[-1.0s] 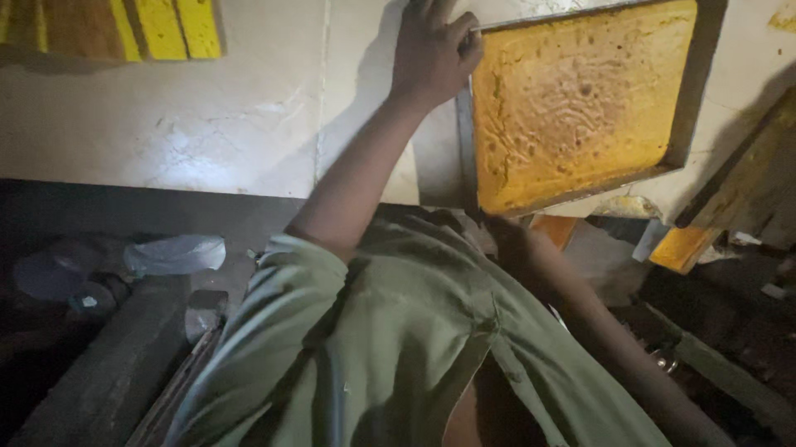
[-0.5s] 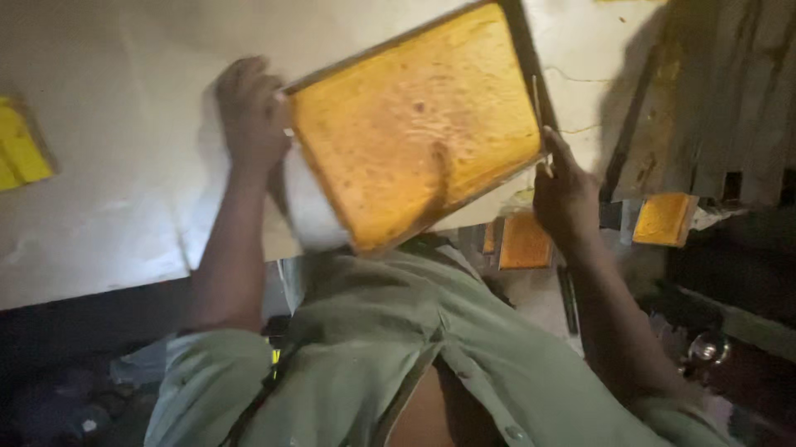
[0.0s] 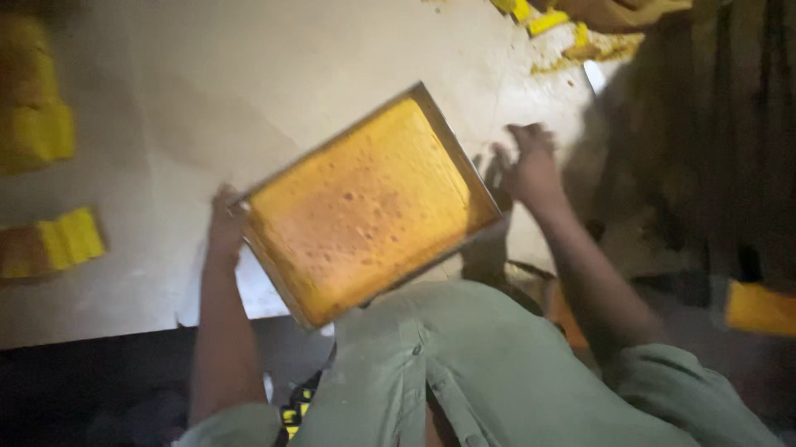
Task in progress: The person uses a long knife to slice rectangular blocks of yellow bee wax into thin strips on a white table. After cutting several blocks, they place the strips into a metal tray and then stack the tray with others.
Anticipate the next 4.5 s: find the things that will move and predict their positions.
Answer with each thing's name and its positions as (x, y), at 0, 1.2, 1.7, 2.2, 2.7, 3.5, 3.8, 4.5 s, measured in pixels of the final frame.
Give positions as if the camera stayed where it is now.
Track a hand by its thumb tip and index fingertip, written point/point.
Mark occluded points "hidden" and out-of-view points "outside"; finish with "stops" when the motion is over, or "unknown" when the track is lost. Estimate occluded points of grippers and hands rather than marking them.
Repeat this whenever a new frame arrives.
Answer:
rectangular metal tray: (367, 205) (349, 197) (364, 201) (355, 201) (327, 95) outside outside outside
yellow rectangular slab: (361, 211) hidden hidden hidden (340, 222) stops
left hand: (249, 200)/(229, 181) (238, 224)/(229, 204) (254, 211)/(267, 202) (263, 215)/(271, 210) (186, 211)/(170, 156) (624, 116)/outside outside outside
right hand: (495, 147)/(507, 125) (458, 202)/(470, 201) (476, 189)/(485, 184) (454, 198)/(461, 229) (508, 166)/(529, 103) outside outside outside

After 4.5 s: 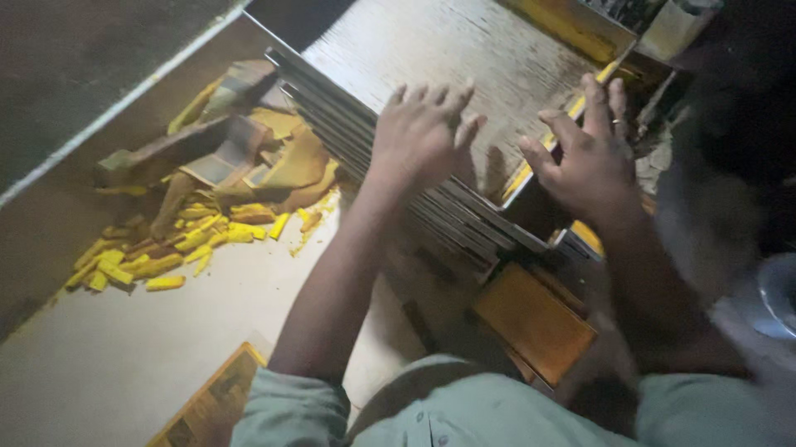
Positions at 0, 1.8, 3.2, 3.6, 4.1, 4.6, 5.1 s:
yellow rectangular slab: (221, 412) (221, 412) outside outside outside stops
yellow-stained newspaper liner: (221, 412) (221, 412) outside outside outside outside outside
left hand: (480, 120)/(467, 81) outside outside outside outside outside outside
right hand: (519, 149)/(540, 116) (377, 255)/(371, 244) (314, 364)/(338, 355) (262, 408)/(273, 385) outside (297, 253)/(296, 243) (316, 414)/(336, 400)

